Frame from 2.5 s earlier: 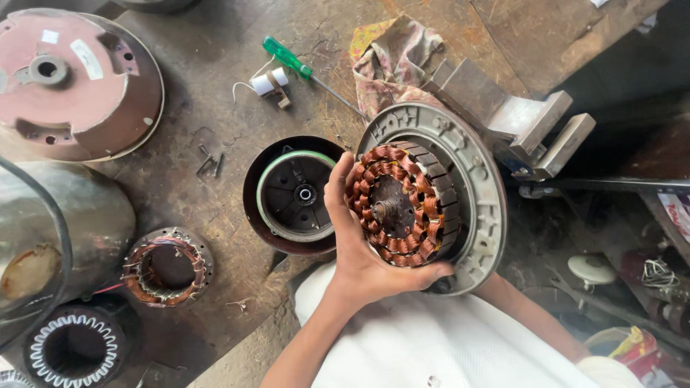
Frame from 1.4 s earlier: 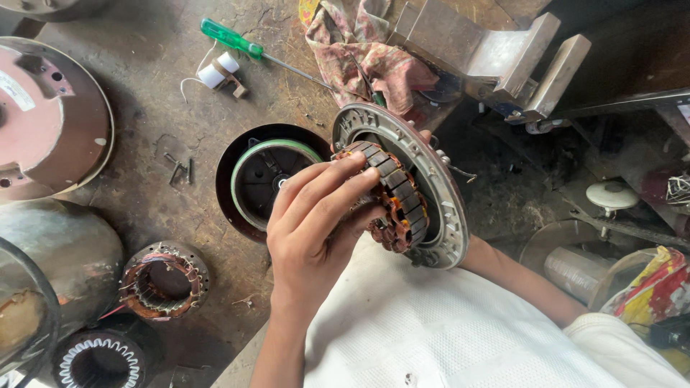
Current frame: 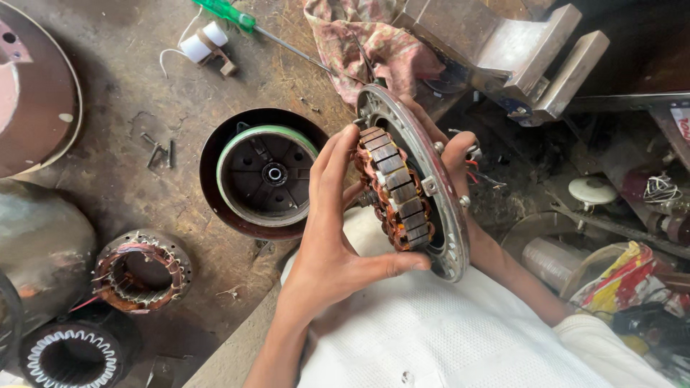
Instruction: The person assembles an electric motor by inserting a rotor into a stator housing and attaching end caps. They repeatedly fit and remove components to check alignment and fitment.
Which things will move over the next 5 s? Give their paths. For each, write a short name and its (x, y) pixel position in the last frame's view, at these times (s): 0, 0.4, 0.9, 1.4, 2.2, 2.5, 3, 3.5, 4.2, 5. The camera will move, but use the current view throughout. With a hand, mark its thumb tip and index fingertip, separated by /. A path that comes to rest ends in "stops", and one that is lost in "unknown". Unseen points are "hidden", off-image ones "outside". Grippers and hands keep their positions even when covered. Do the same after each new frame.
copper-wound stator with shaft: (392, 190) (394, 188) (407, 177) (421, 165) (412, 178) (408, 180) (406, 185) (413, 190) (413, 195) (408, 197)
round grey metal end cap: hidden (412, 181) (424, 159) (440, 146) (439, 159) (436, 161) (438, 167) (446, 172) (448, 177) (442, 179)
small metal coil spring: hidden (366, 199) (388, 187) (410, 175) (388, 195) (386, 198) (379, 200) (384, 208) (382, 214) (379, 213)
left hand: (424, 270)/(342, 135) (421, 263)/(361, 139) (421, 237)/(383, 143) (393, 246)/(330, 154) (394, 211)/(384, 179) (391, 209)/(384, 181) (389, 216)/(379, 183) (393, 219)/(383, 190) (388, 225)/(379, 198) (387, 227)/(371, 202)

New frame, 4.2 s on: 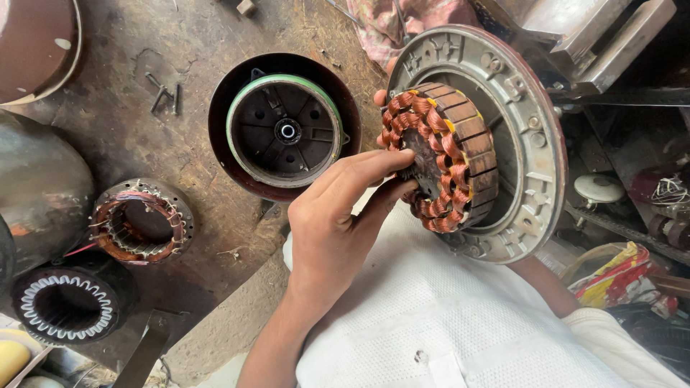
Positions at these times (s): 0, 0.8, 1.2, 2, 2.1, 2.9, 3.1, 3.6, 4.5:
copper-wound stator with shaft: (438, 157) (430, 160) (425, 160) (421, 197) (444, 184) (448, 163) (438, 161) (432, 147) (402, 123)
round grey metal end cap: (475, 144) (468, 146) (462, 146) (456, 186) (480, 174) (486, 156) (469, 154) (462, 139) (423, 113)
small metal coil spring: (405, 172) (400, 173) (393, 174) (389, 209) (327, 219) (206, 174) (198, 164) hidden hidden
left hand: (410, 186)/(405, 153) (407, 189)/(392, 160) (397, 191)/(382, 162) (395, 227)/(381, 198) (347, 227)/(328, 204) (224, 171)/(198, 166) (209, 167)/(187, 157) (209, 167)/(183, 140) (256, 121)/(220, 93)
right hand: (508, 145)/(439, 114) (500, 147)/(435, 119) (494, 148)/(431, 120) (496, 131)/(436, 100) (492, 119)/(435, 88) (483, 114)/(430, 81) (479, 110)/(427, 78) (464, 93)/(415, 65) (436, 88)/(411, 64)

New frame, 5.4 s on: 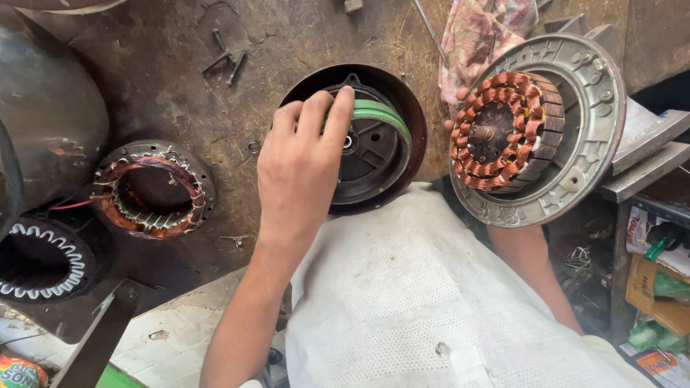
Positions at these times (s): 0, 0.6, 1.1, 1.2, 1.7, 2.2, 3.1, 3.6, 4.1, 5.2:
copper-wound stator with shaft: (507, 131) (500, 154) (494, 155) (500, 157) (512, 161) (466, 160) (521, 184) hidden hidden hidden
round grey metal end cap: (537, 130) (529, 150) (521, 153) (531, 156) (547, 160) (498, 156) (563, 185) (408, 148) (362, 148) (361, 146)
green-edged metal rotor ring: (351, 142) (231, 76) (228, 58) (223, 57) (185, 61) (213, 68) (209, 64) stops
maroon bowl-shaped motor housing: (351, 139) (351, 139) (351, 139) (351, 139) (351, 139) (351, 139) (365, 131) (355, 145) (345, 157) (351, 154)
left hand: (330, 132)/(344, 86) (169, 76)/(145, 33) (149, 33)/(137, 27) (154, 32)/(141, 28) (122, 60)/(88, 36) (152, 52)/(130, 50) (340, 180)/(310, 154) (323, 191)/(322, 145) (293, 192)/(293, 134) (318, 171)/(287, 127)
right hand: (526, 92)/(500, 63) (561, 132)/(536, 88) (548, 126)/(520, 82) (542, 124)/(512, 82) (552, 136)/(529, 80) (534, 144)/(535, 75) (529, 168)/(514, 103) (439, 129)/(416, 70) (373, 128)/(348, 83) (374, 124)/(347, 84)

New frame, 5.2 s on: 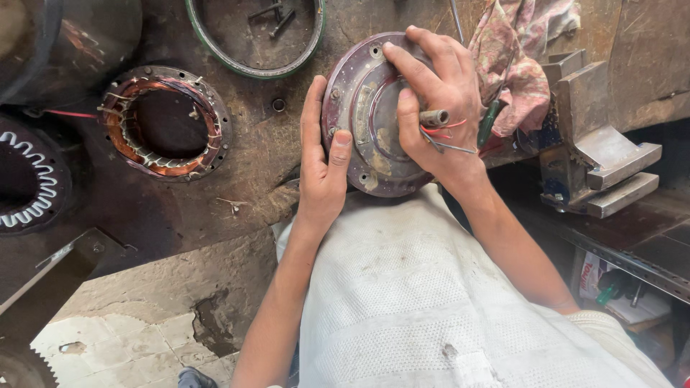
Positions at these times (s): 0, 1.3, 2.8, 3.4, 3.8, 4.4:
copper-wound stator with shaft: hidden (513, 160) (471, 210) (469, 191) (467, 195) (474, 189)
round grey metal end cap: (390, 114) (548, 147) (500, 216) (486, 187) (484, 189) (463, 187)
maroon bowl-shaped motor housing: (377, 123) (396, 116) stops
left hand: (342, 133)/(318, 87) (494, 260)/(497, 106) (501, 286)/(466, 140) (500, 261)/(462, 124) (496, 266)/(466, 128) (517, 254)/(446, 117)
right hand: (407, 94)/(392, 48) (535, 155)/(507, 105) (559, 188)/(493, 126) (545, 192)/(459, 144) (556, 210)/(464, 153) (537, 190)/(434, 145)

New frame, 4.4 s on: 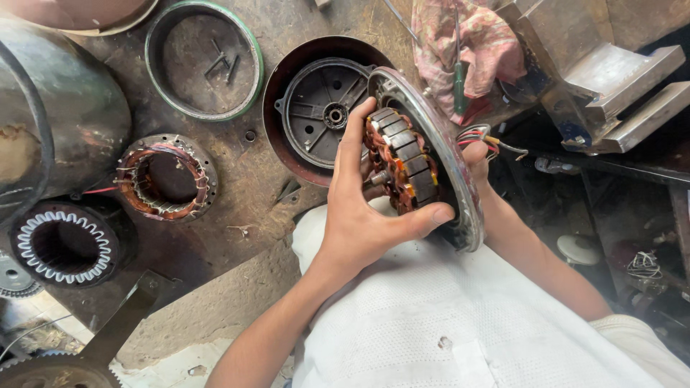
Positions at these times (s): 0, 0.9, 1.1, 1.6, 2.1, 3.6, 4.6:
copper-wound stator with shaft: (402, 162) (400, 143) (393, 144) (370, 136) (372, 136) (372, 103) (396, 117)
round grey metal end cap: (429, 160) (424, 146) (419, 143) (404, 126) (407, 124) (393, 95) (417, 97)
left hand: (450, 216)/(367, 100) (443, 203)/(364, 81) (443, 203)/(364, 83) (432, 183)/(338, 66) (440, 184)/(342, 66) (451, 167)/(334, 13) (461, 161)/(342, 34)
right hand: (494, 142)/(398, 125) (487, 255)/(432, 119) (486, 254)/(430, 113) (464, 250)/(440, 98) (461, 256)/(447, 95) (439, 188)/(433, 77) (487, 211)/(447, 78)

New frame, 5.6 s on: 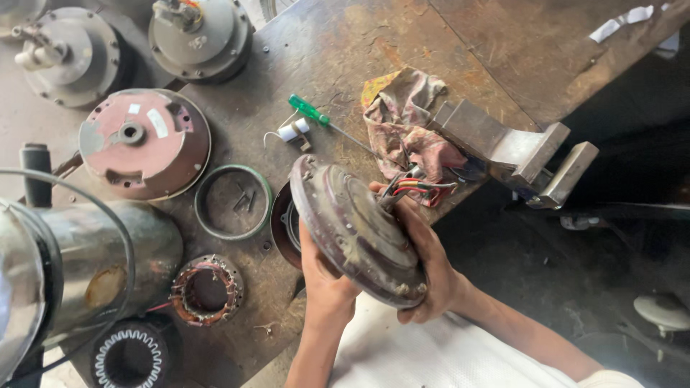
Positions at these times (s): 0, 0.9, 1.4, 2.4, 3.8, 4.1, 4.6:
copper-wound stator with shaft: hidden hidden (347, 222) (321, 242) (340, 246) (335, 249) (290, 264)
round grey metal end cap: (359, 232) (348, 232) (376, 206) (427, 120) (386, 154) stops
left hand: (373, 271)/(321, 195) (339, 279)/(324, 222) (369, 254)/(318, 183) (278, 265)/(306, 219) (331, 271)/(312, 203) (326, 272)/(310, 208) (282, 277)/(267, 250)
right hand: (407, 323)/(404, 204) (396, 324)/(394, 198) (443, 285)/(417, 184) (499, 124)/(434, 112) (374, 257)/(363, 215) (368, 259)/(355, 218) (411, 179)/(404, 166)

